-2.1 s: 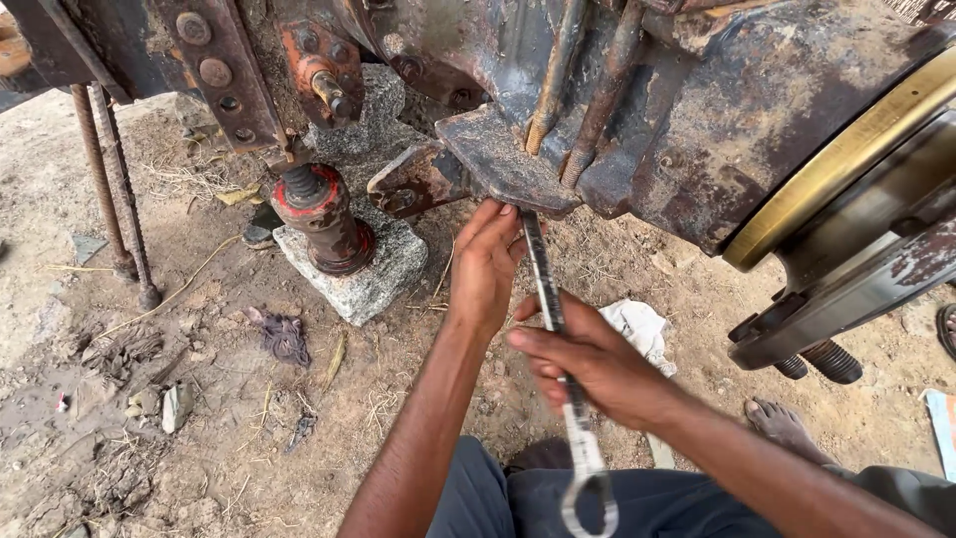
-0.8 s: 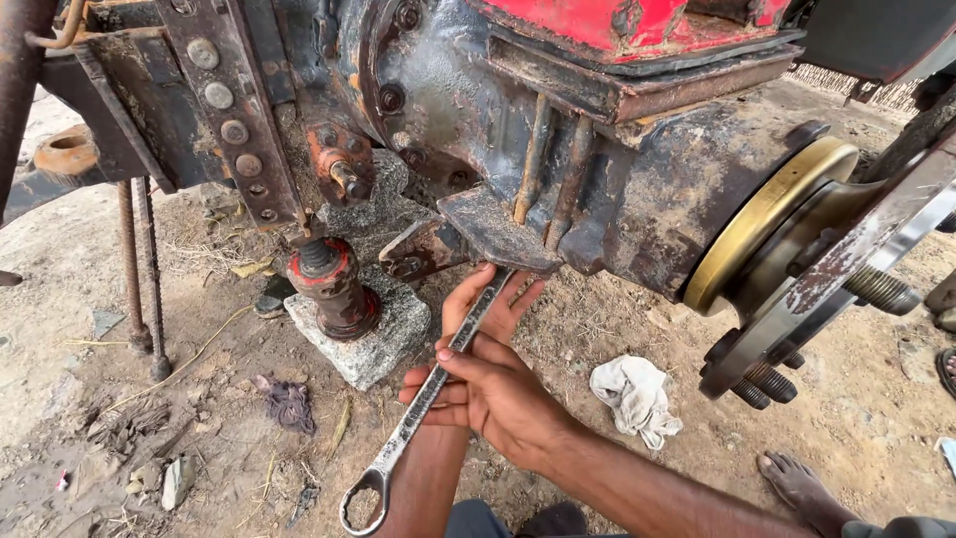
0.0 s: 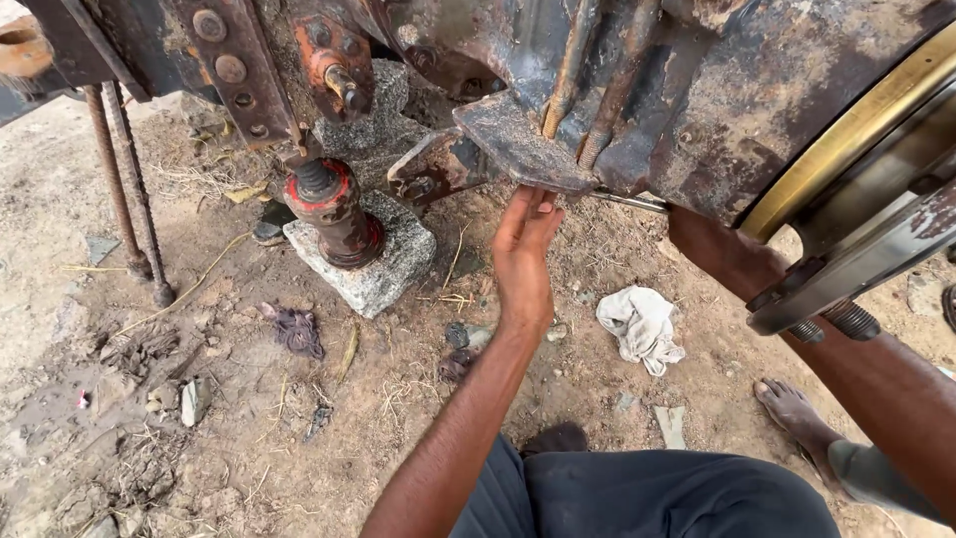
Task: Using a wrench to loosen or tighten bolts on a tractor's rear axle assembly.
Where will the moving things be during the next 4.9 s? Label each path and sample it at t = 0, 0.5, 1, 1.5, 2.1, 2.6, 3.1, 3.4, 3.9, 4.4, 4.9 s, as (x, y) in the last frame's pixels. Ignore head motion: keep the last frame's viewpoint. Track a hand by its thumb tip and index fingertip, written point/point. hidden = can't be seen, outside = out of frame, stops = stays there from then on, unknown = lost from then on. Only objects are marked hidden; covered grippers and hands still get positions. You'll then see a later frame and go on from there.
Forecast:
long steel ring wrench: (657, 206) (645, 208) (451, 331) (626, 284) hidden hidden (624, 258) (515, 349) (637, 265) (623, 211) (509, 348)
left hand: (546, 212)/(536, 178) (537, 203)/(536, 187) (499, 194)/(515, 198) (521, 208)/(526, 196) (527, 217)/(532, 200) (510, 203)/(511, 179) (508, 204)/(513, 188) (502, 199)/(519, 202) (506, 209)/(512, 194) (513, 229)/(503, 205) (490, 212)/(497, 201)
right hand: (661, 235)/(666, 232) (654, 250)/(660, 245) (462, 304)/(443, 313) (626, 306)/(637, 296) (684, 158)/(685, 141) (662, 100)/(659, 86) (652, 287)/(650, 270) (515, 361)/(503, 373) (647, 289)/(648, 275) (640, 266)/(636, 249) (506, 336)/(499, 347)

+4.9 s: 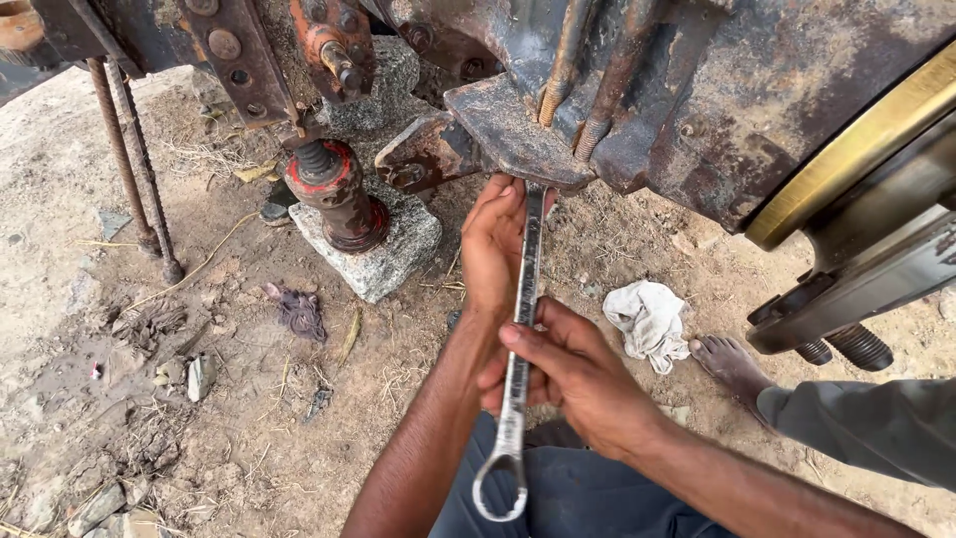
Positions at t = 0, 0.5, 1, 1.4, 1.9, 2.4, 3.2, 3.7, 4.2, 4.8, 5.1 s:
long steel ring wrench: (521, 336) (369, 262) (639, 281) (562, 316) (413, 281) (592, 308) (619, 296) (450, 314) (617, 292) (396, 301) (407, 302)
left hand: (505, 192)/(513, 180) (467, 186)/(501, 163) (513, 193)/(515, 167) (511, 191)/(512, 172) (478, 172)/(506, 174) (518, 188)/(513, 161) (495, 192)/(505, 165) (491, 187)/(510, 175) (492, 187)/(503, 169) (471, 184)/(499, 175) (456, 176)/(494, 173)
right hand: (518, 324)/(510, 335) (365, 267)/(358, 272) (659, 324)/(624, 315) (575, 349)/(542, 347) (400, 296)/(378, 299) (635, 372)/(601, 374) (653, 355)/(614, 356) (422, 373)/(395, 388) (648, 358)/(622, 358) (355, 343)/(325, 347) (372, 346)/(350, 350)

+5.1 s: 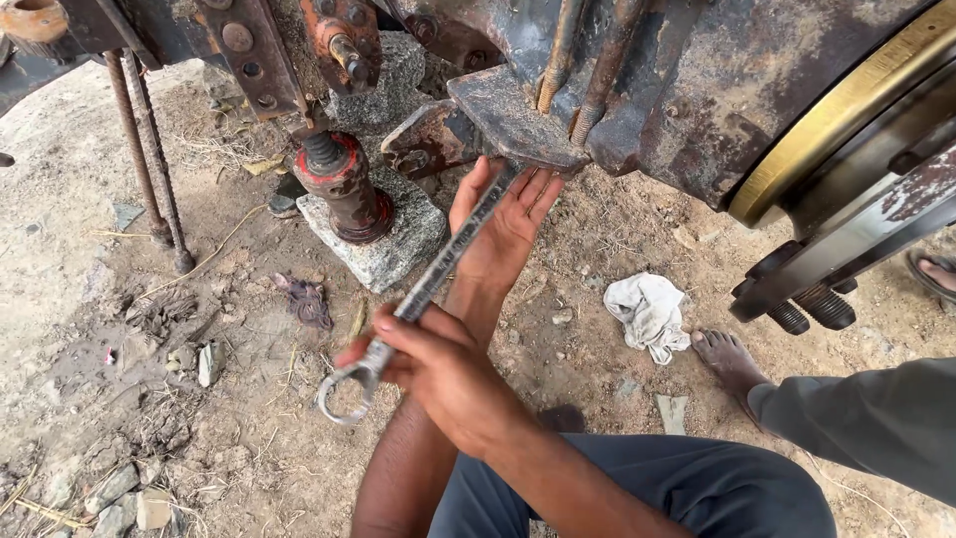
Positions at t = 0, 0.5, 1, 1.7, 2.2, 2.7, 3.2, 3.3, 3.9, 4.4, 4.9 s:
long steel ring wrench: (430, 281) (556, 299) (459, 294) (467, 289) (649, 271) (460, 301) (382, 211) (433, 264) (554, 299) (381, 218) (637, 265)
left hand: (477, 162)/(513, 160) (485, 165)/(526, 148) (476, 152)/(539, 141) (479, 163)/(513, 165) (490, 173)/(519, 158) (467, 163)/(520, 170) (451, 134)/(530, 125) (455, 135)/(507, 166) (463, 159)/(510, 151) (449, 137)/(525, 130) (483, 148)/(519, 137)
right hand: (399, 319)/(378, 324) (572, 353)/(541, 353) (445, 327)/(420, 328) (445, 327)/(419, 335) (697, 313)/(655, 326) (434, 334)/(412, 348) (339, 225)/(314, 233) (420, 286)/(400, 301) (574, 354)/(541, 363) (330, 238)/(302, 241) (690, 308)/(652, 327)

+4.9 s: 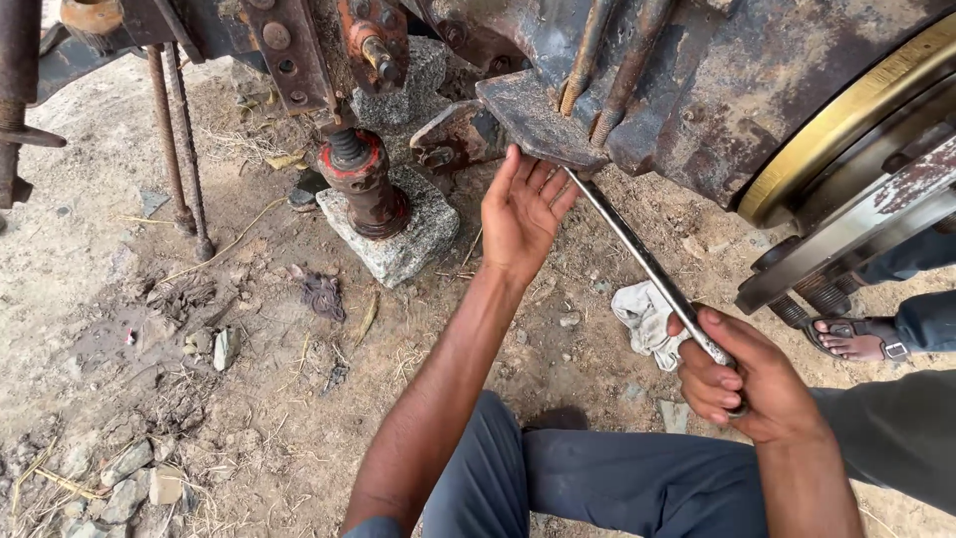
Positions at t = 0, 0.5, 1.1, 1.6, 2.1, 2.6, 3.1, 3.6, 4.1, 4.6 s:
long steel ring wrench: (657, 278) (488, 301) (648, 287) (486, 291) (557, 309) (535, 304) (451, 269) (589, 305) (467, 273) (555, 307)
left hand: (511, 155)/(546, 146) (504, 158)/(559, 176) (514, 148)/(558, 147) (518, 154)/(555, 153) (512, 143)/(555, 142) (515, 142)/(556, 144) (505, 135)/(552, 137) (494, 138)/(542, 138) stops
right hand: (709, 324)/(669, 340) (463, 337)/(433, 340) (685, 337)/(644, 343) (459, 328)/(434, 327) (540, 333)/(518, 335) (518, 342)/(497, 345) (417, 279)/(400, 283) (599, 340)/(582, 370) (439, 306)/(412, 312) (525, 349)/(503, 359)

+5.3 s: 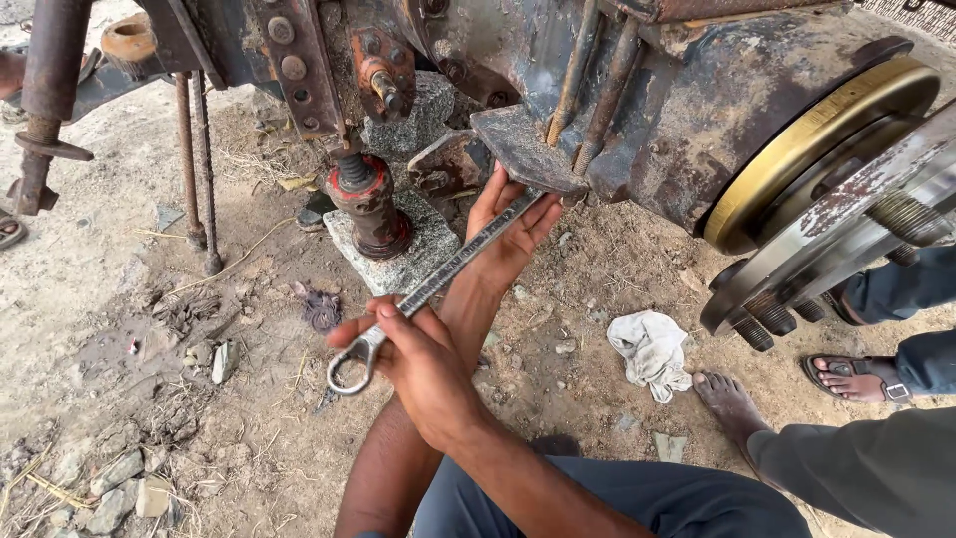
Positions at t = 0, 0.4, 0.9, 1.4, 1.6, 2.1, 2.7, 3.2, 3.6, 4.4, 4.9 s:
long steel ring wrench: (438, 282) (415, 263) (463, 302) (535, 323) (490, 313) (487, 322) (597, 355) (552, 343) (498, 322) (677, 334) (679, 324)
left hand: (497, 168)/(538, 170) (489, 161)/(535, 162) (474, 162)/(516, 160) (487, 172)/(527, 169) (490, 169)/(537, 174) (501, 166)/(540, 165) (513, 189)/(548, 185) (572, 228)/(588, 205) (563, 217)/(586, 217) (614, 210)/(600, 194) (619, 202)/(605, 181)
right hand: (393, 307)/(371, 308) (370, 277)/(359, 283) (424, 325)/(414, 329) (523, 363)/(504, 361) (466, 337)/(446, 332) (444, 337)/(437, 334) (584, 390)/(564, 392) (522, 386)/(497, 380) (453, 344)/(438, 334) (698, 393)/(669, 391) (700, 411)/(708, 380)

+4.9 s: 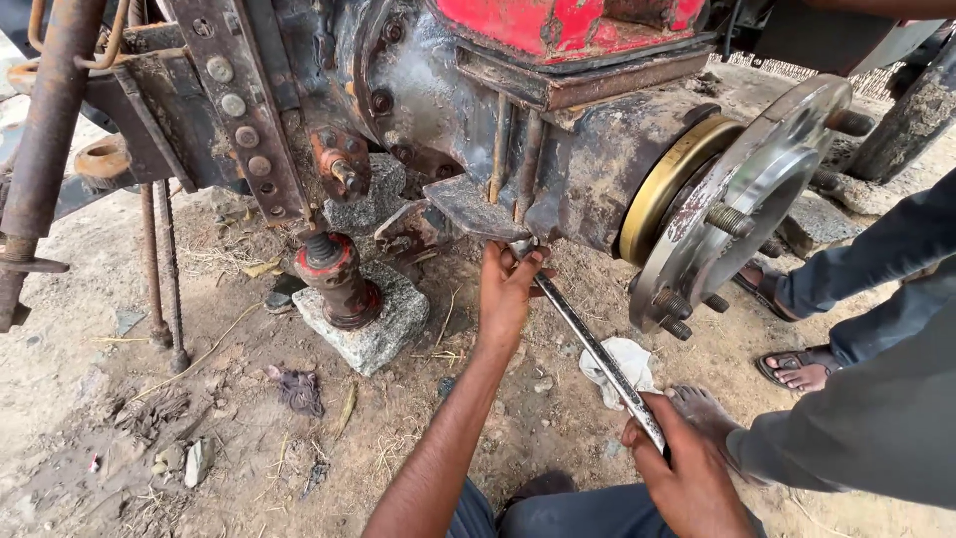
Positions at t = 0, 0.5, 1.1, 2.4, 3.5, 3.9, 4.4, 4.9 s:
left hand: (531, 258)/(518, 242) (534, 262)/(518, 244) (535, 261)/(521, 242) (530, 264)/(519, 251) (508, 256)/(515, 248) (492, 233)/(519, 243) (500, 233)/(515, 245) (502, 231)/(519, 245)
right hand: (633, 437)/(636, 406) (627, 447)/(623, 414) (609, 446)/(609, 435) (610, 449)/(602, 427) (618, 435)/(630, 413) (619, 441)/(624, 414) (623, 438)/(627, 419) (619, 441)/(630, 420)

